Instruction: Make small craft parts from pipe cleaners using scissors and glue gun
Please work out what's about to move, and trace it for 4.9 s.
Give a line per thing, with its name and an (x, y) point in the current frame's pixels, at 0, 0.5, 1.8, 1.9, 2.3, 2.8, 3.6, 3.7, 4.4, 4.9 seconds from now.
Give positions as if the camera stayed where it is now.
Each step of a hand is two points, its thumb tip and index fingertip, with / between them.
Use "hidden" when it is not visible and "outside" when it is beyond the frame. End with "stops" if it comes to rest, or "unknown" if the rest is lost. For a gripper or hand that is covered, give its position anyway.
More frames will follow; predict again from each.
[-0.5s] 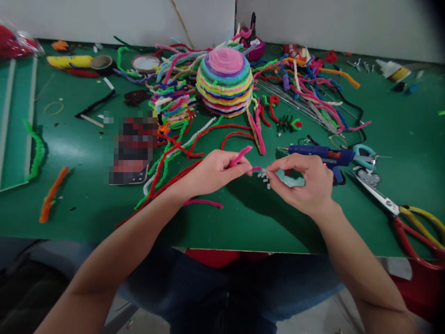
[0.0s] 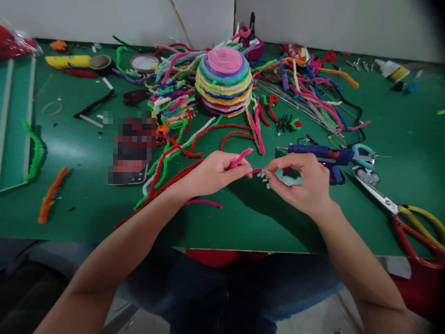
pink pipe cleaner: (239, 161) (238, 162) (239, 161) (239, 161) (239, 159) (243, 164) (244, 165) (244, 165) (243, 172) (244, 178)
small white cap: (264, 172) (263, 171) (263, 172) (263, 172) (262, 169) (265, 168) (265, 168) (265, 168) (264, 177) (265, 185)
left hand: (250, 170)/(249, 178) (250, 171)/(248, 179) (250, 171)/(248, 179) (250, 170)/(248, 179) (250, 167)/(248, 177) (245, 153)/(241, 165) (248, 157)/(239, 168) (248, 158)/(240, 168) (250, 161)/(244, 173) (253, 168)/(254, 176)
right hand: (270, 172)/(276, 171) (268, 173)/(282, 166) (265, 175)/(276, 168) (265, 176)/(275, 168) (286, 163)/(293, 155) (283, 181)/(274, 177) (281, 181)/(267, 177) (280, 182)/(268, 176) (280, 171)/(273, 167) (275, 168)/(278, 157)

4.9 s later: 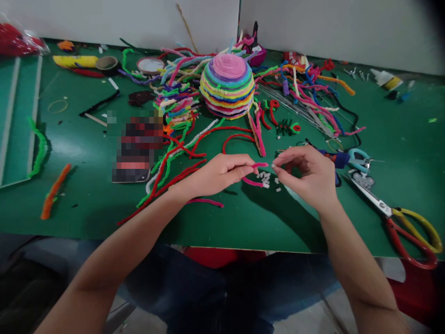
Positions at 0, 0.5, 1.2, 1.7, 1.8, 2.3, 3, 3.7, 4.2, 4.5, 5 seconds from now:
small white cap: (266, 186) (264, 188) (264, 190) (262, 193) (260, 194) (261, 194) (261, 194) (261, 192) (262, 193) (262, 187) (263, 176)
small white cap: (273, 166) (269, 168) (269, 169) (268, 172) (268, 172) (266, 173) (265, 172) (264, 170) (264, 171) (266, 166) (263, 153)
left hand: (255, 169)/(255, 177) (253, 170)/(257, 177) (252, 172)/(254, 179) (252, 175)/(254, 180) (252, 176)/(253, 181) (252, 176)/(252, 181) (252, 175)/(253, 180) (251, 174)/(254, 177) (253, 176)/(256, 180) (251, 172)/(256, 174) (250, 162)/(252, 169)
right hand: (275, 169)/(278, 159) (274, 169)/(282, 154) (271, 172)/(283, 153) (270, 174)/(281, 154) (270, 174)/(280, 154) (269, 175)/(277, 156) (267, 174)/(273, 158) (264, 175)/(270, 161) (264, 173)/(275, 161) (260, 189)/(277, 137) (269, 169)/(271, 152)

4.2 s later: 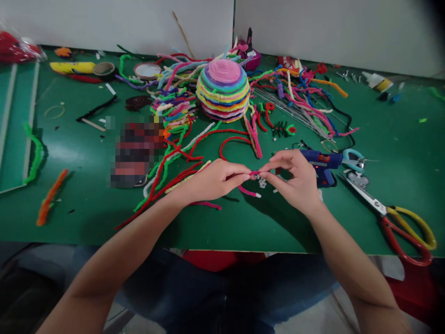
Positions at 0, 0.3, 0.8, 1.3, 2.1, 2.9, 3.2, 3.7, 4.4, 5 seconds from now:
pink pipe cleaner: (241, 187) (241, 184) (241, 173) (240, 171) (241, 172) (239, 169) (240, 172) (239, 170) (241, 173) (242, 182)
small white cap: (259, 195) (259, 188) (259, 177) (257, 175) hidden hidden hidden (258, 171) (259, 180) (260, 189)
small white cap: (259, 173) (262, 168) (258, 155) (255, 148) (255, 153) (253, 146) (255, 150) (255, 147) (257, 153) hidden
left hand: (249, 178)/(252, 181) (247, 174)/(252, 176) (246, 164)/(248, 171) (244, 159)/(248, 164) (246, 163)/(247, 168) (244, 159)/(246, 165) (246, 161)/(246, 169) (246, 159)/(248, 165) (247, 163)/(247, 169) (251, 173)/(252, 177)
right hand: (260, 175)/(271, 163) (256, 190)/(271, 140) (264, 171)/(266, 154) (251, 179)/(251, 175) (256, 175)/(253, 179) (253, 178)/(250, 170) (253, 177)/(251, 175) (256, 173)/(253, 173) (256, 176)/(252, 179) (263, 169)/(258, 169)

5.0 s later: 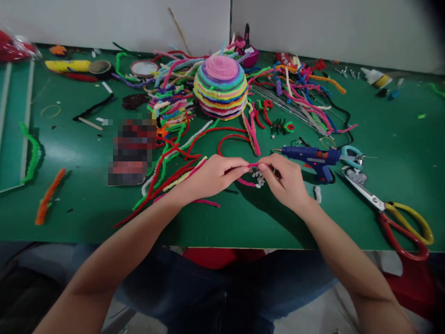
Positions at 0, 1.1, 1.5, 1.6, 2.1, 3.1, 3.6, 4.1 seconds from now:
pink pipe cleaner: (241, 179) (243, 185) (245, 190) (245, 192) (248, 196) (255, 167) (269, 163) (279, 163)
small white cap: (258, 186) (260, 193) (261, 199) (261, 203) (265, 206) (267, 154) (296, 149) (308, 146)
small white cap: hidden hidden hidden hidden hidden (265, 153) (296, 148) (310, 143)
left hand: (249, 170)/(250, 174) (250, 176)/(253, 181) (253, 180)/(255, 185) (253, 184)/(256, 189) (256, 184)/(252, 194) (252, 176)/(241, 190) (252, 175)/(248, 188) (256, 182)/(243, 189)
right hand: (261, 166)/(256, 166) (257, 173)/(269, 188) (257, 174)/(270, 191) (258, 178)/(272, 194) (264, 174)/(272, 192) (256, 166)/(259, 171) (281, 156)/(280, 166) (294, 151)/(292, 161)

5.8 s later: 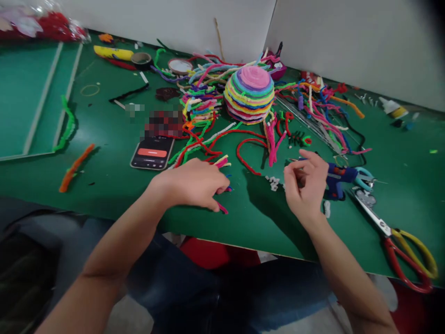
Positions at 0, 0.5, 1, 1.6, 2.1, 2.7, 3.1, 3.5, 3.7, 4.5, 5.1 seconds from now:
pink pipe cleaner: (220, 206) (220, 198) (275, 168) (258, 134) (268, 153) (268, 153) (268, 153) (267, 153) (268, 153) (267, 163) (265, 160)
blue glue gun: (334, 175) (334, 175) (340, 174) (359, 143) (330, 164) (328, 166) (328, 166) (328, 168) (328, 168) (326, 169) (324, 170)
left hand: (216, 201)/(216, 192) (213, 197)/(214, 198) (275, 174)/(285, 173) (264, 136)/(251, 153) (272, 157)/(264, 170) (271, 156)/(263, 170) (271, 157)/(265, 170) (270, 157)/(264, 170) (271, 156)/(264, 170) (265, 164)/(254, 172) (264, 161)/(254, 169)

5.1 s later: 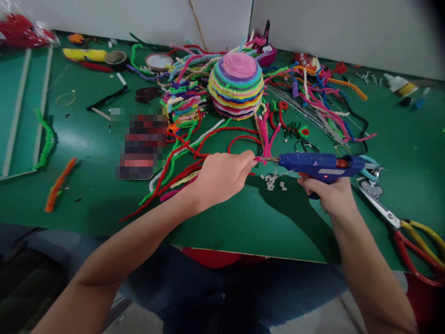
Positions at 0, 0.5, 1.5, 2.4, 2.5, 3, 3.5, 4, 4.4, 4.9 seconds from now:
pink pipe cleaner: (257, 160) (257, 158) (254, 159) (267, 177) (267, 177) (267, 178) (267, 178) (268, 179) (268, 180) (264, 173)
blue glue gun: (321, 167) (340, 155) (303, 156) stops
small white cap: hidden hidden hidden (279, 180) (278, 181) (273, 181) (275, 182) (274, 182) (274, 181) (270, 174)
left hand: (254, 162)/(245, 171) (254, 161)/(244, 171) (252, 162)/(242, 172) (268, 180)/(256, 193) (266, 181)/(255, 194) (265, 181)/(256, 195) (266, 181)/(257, 195) (267, 181)/(257, 197) (267, 182)/(257, 197) (262, 173)/(255, 189)
right hand: (297, 178)/(310, 186) (309, 164)/(315, 166) (290, 193)/(289, 191) (284, 181)/(281, 179) (282, 183)/(287, 175) (278, 182)/(286, 177) (278, 183)/(289, 178) (278, 182)/(286, 178) (277, 182)/(284, 177) (280, 181)/(272, 174)

